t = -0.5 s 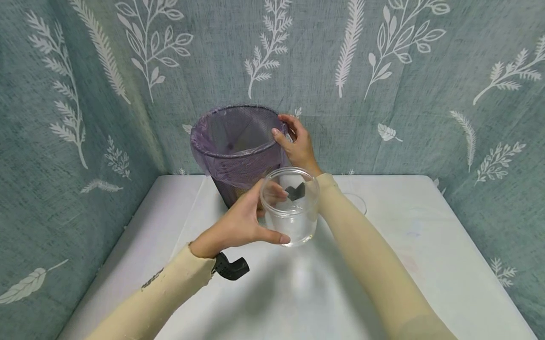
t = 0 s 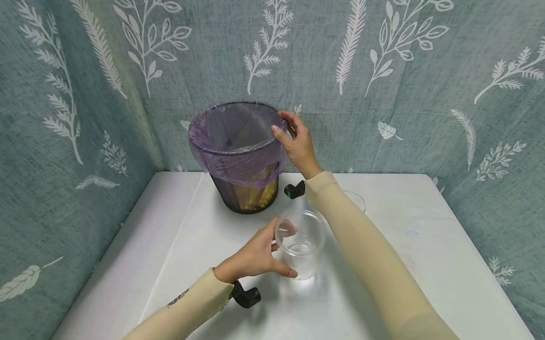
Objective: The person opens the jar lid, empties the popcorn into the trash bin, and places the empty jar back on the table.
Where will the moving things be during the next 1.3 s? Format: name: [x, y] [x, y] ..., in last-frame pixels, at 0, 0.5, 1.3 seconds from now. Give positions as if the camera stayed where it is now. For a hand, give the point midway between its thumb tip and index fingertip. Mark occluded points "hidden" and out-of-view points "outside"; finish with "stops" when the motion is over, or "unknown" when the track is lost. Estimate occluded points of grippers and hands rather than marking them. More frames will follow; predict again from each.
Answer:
clear plastic jar: [301, 243] [306, 262] [308, 265]
left hand: [289, 249] [293, 267] [294, 270]

